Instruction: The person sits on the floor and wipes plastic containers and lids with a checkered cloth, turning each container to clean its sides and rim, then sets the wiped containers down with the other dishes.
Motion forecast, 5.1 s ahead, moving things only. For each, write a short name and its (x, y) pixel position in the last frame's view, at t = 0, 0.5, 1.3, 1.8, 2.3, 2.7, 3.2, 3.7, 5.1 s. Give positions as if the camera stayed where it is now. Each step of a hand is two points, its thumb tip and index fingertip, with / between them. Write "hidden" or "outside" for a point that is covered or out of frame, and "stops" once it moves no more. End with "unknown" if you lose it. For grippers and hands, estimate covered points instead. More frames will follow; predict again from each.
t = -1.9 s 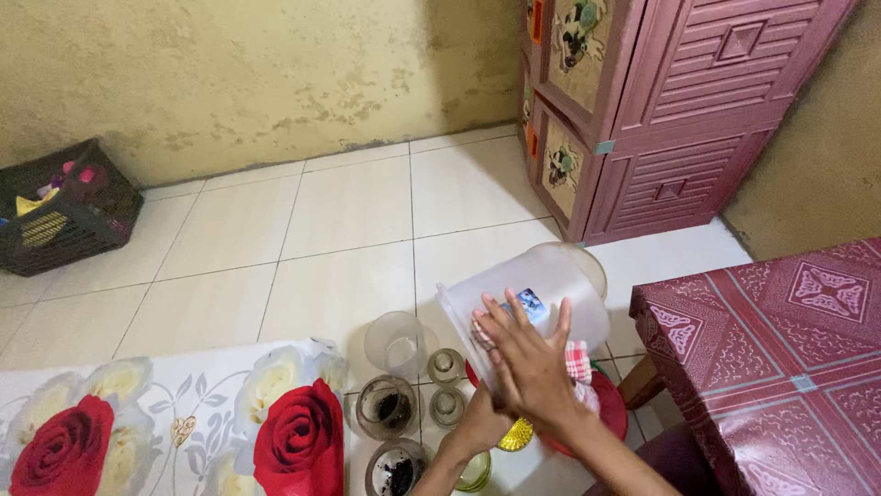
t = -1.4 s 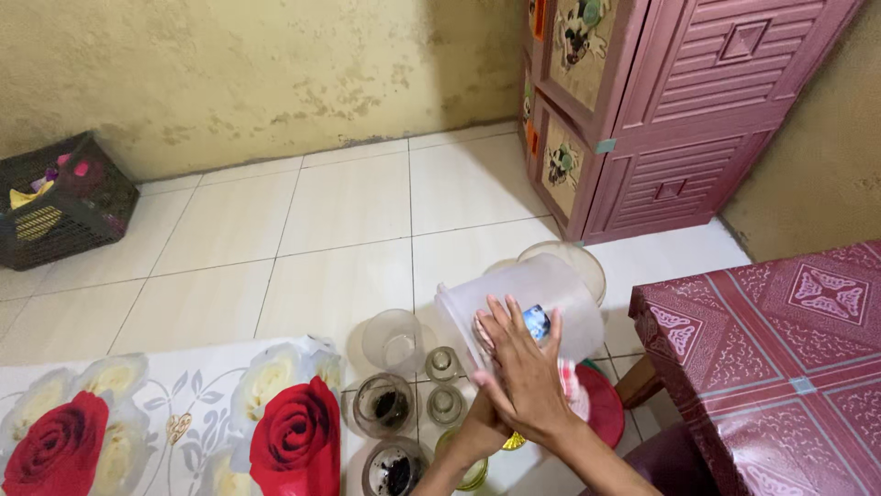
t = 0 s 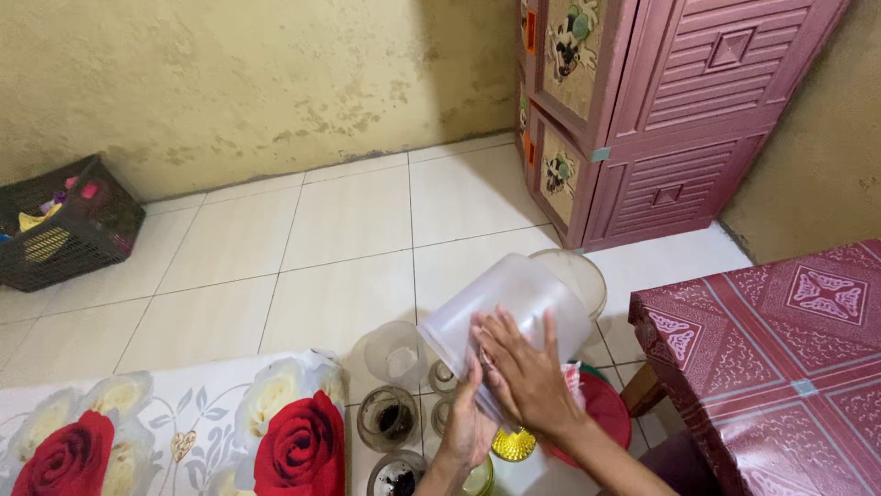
red and white checkered cloth: (567, 380) (567, 357) (560, 400) (556, 390) (572, 384) (563, 363) (554, 353) (536, 420) (528, 337)
left hand: (470, 354)/(488, 328) (486, 369)/(505, 364) (526, 389)/(521, 350) (524, 396)/(519, 356) (529, 400)/(529, 375) (527, 401)/(528, 388) (545, 408)/(531, 346) (469, 331)/(479, 308) (500, 367)/(507, 360)
right hand: (497, 361)/(486, 323) (509, 338)/(509, 326) (543, 285)/(531, 268) (534, 292)/(527, 268) (545, 272)/(533, 258) (537, 261)/(530, 247) (532, 330)/(518, 279) (521, 360)/(516, 323) (514, 321)/(505, 290)

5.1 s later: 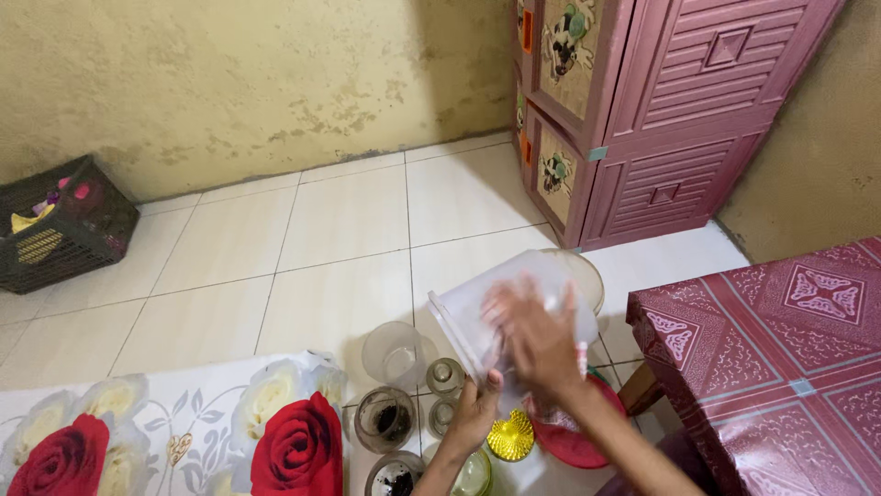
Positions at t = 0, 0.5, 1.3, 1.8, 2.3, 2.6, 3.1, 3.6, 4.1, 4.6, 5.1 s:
large translucent plastic container: (509, 320) (503, 324) (495, 326) (486, 331) (495, 325) (499, 318) (524, 316) (524, 327) (540, 324) (531, 320) (533, 307)
red and white checkered cloth: (526, 338) (547, 364) (580, 409) (536, 389) (559, 374) (538, 339) (534, 383) (538, 395) (520, 322) (546, 392) (576, 337)
left hand: (498, 368)/(505, 360) (502, 375)/(503, 352) (414, 322)/(423, 325) (422, 320)/(429, 323) (422, 327)/(430, 328) (436, 332)/(433, 327) (498, 348)/(486, 336) (515, 372)/(498, 353) (499, 343)/(497, 332) (489, 333)/(498, 324) (442, 326)/(459, 311)
right hand: (512, 321)/(502, 290) (533, 289)/(523, 273) (574, 301)/(572, 282) (542, 299)/(544, 277) (554, 374)/(570, 344) (534, 366)/(535, 338) (512, 344)/(506, 305) (518, 314)/(511, 275) (517, 340)/(513, 303) (545, 296)/(540, 266) (567, 341)/(611, 303)

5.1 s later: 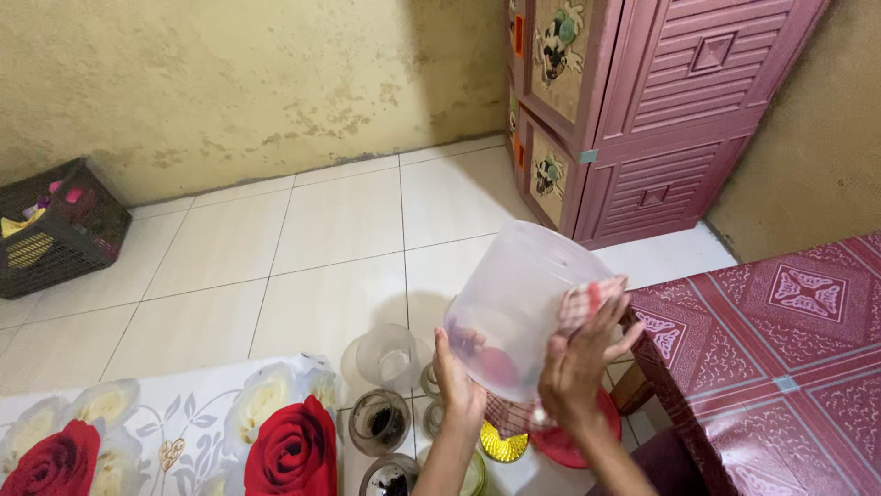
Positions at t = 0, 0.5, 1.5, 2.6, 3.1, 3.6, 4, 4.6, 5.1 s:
large translucent plastic container: (526, 309) (497, 304) (523, 340) (563, 350) (556, 340) (545, 340) (559, 347) (530, 339) (529, 316)
red and white checkered cloth: (567, 338) (577, 338) (547, 376) (575, 403) (579, 395) (552, 408) (549, 391) (551, 387) (567, 390)
left hand: (436, 328)/(453, 313) (439, 324)/(465, 311) (478, 315)/(476, 294) (500, 356)/(495, 309) (496, 357)/(491, 308) (483, 350)/(483, 299) (507, 359)/(506, 311) (479, 341)/(489, 293) (492, 322)/(489, 291)
right hand: (559, 341)/(602, 303) (570, 344)/(580, 305) (512, 376)/(510, 356) (487, 330)/(479, 308) (502, 360)/(496, 342) (512, 362)/(513, 357) (505, 304)/(504, 295) (535, 315)/(531, 290) (481, 344)/(471, 329)

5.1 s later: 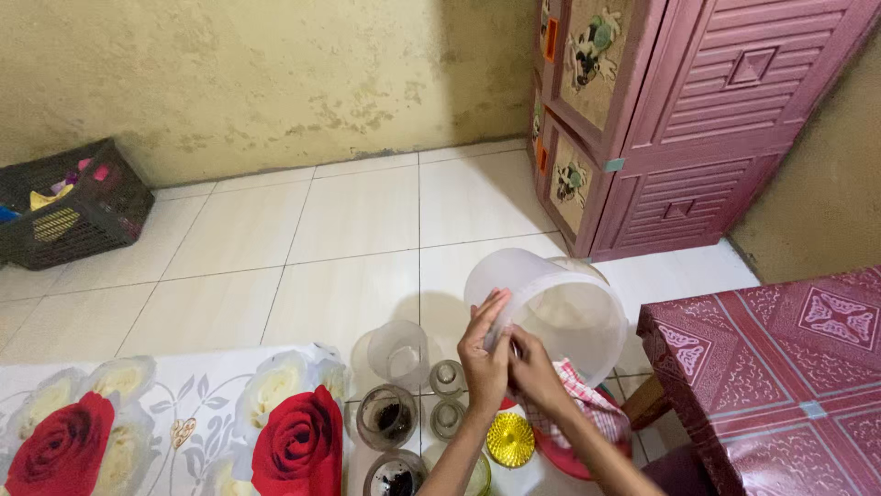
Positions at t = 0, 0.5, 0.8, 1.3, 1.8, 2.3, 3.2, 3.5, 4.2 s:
large translucent plastic container: (545, 322) (575, 345) (580, 350) (552, 341) (492, 309) (484, 308) (539, 341) (574, 353) (565, 336)
red and white checkered cloth: (578, 400) (537, 360) (553, 439) (534, 406) (515, 371) (538, 370) (594, 376) (611, 393) (602, 382)
left hand: (507, 326)/(506, 295) (519, 323)/(511, 297) (522, 328)/(520, 301) (504, 346)/(500, 304) (478, 325)/(473, 282) (469, 312)/(474, 268) (498, 332)/(512, 289) (515, 344)/(524, 301) (506, 311)/(501, 285)
right hand: (494, 347)/(484, 332) (535, 312)/(533, 289) (520, 337)/(515, 312) (538, 314)/(524, 290) (553, 381)/(546, 345) (555, 308)/(528, 274) (534, 341)/(511, 313) (491, 336)/(484, 316) (508, 343)/(505, 316)

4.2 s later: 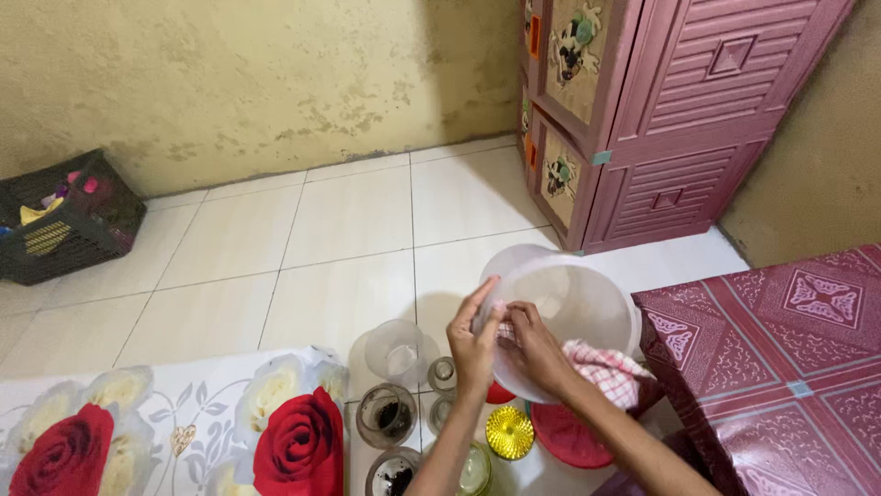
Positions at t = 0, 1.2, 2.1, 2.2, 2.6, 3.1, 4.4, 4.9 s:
large translucent plastic container: (559, 328) (566, 324) (568, 320) (572, 324) (571, 324) (576, 316) (581, 312) (586, 315)
red and white checkered cloth: (597, 372) (563, 373) (556, 365) (559, 377) (561, 389) (564, 384) (566, 382) (545, 366)
left hand: (500, 305)/(494, 280) (497, 322)/(495, 280) (501, 330)/(490, 287) (505, 330)/(497, 289) (503, 326)/(497, 281) (506, 322)/(506, 275) (504, 330)/(504, 284) (511, 305)/(502, 279)
right hand: (504, 337)/(500, 311) (526, 296)/(518, 278) (559, 266)/(561, 257) (549, 270)/(557, 257) (525, 338)/(529, 317) (551, 279)/(553, 256) (529, 294)/(517, 283) (515, 287)/(521, 266)

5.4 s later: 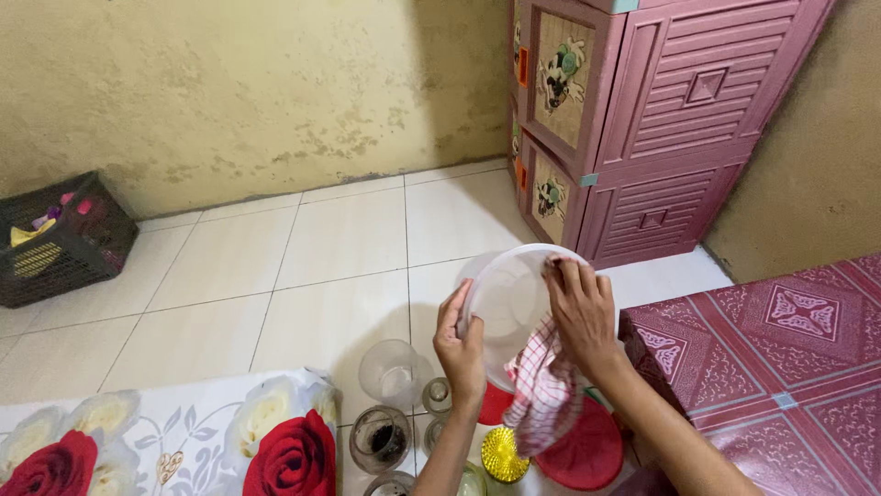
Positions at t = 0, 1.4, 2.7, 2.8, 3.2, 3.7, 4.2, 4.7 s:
large translucent plastic container: (526, 320) (528, 327) (514, 326) (523, 323) (527, 321) (513, 305) (517, 313) (527, 319)
red and white checkered cloth: (545, 386) (514, 393) (553, 368) (534, 364) (516, 346) (551, 340) (542, 335) (524, 382)
left hand: (475, 318)/(466, 283) (487, 299)/(500, 296) (465, 314)/(458, 333) (474, 314)/(465, 332) (476, 320)/(463, 338) (453, 307)/(450, 327) (476, 328)/(467, 340) (473, 324)/(471, 336)
right hand: (560, 298)/(554, 264) (512, 374)/(537, 347) (569, 329)/(568, 306) (524, 350)/(533, 313) (522, 290)/(530, 259) (547, 330)/(557, 284) (565, 291)/(582, 256) (507, 357)/(511, 313)

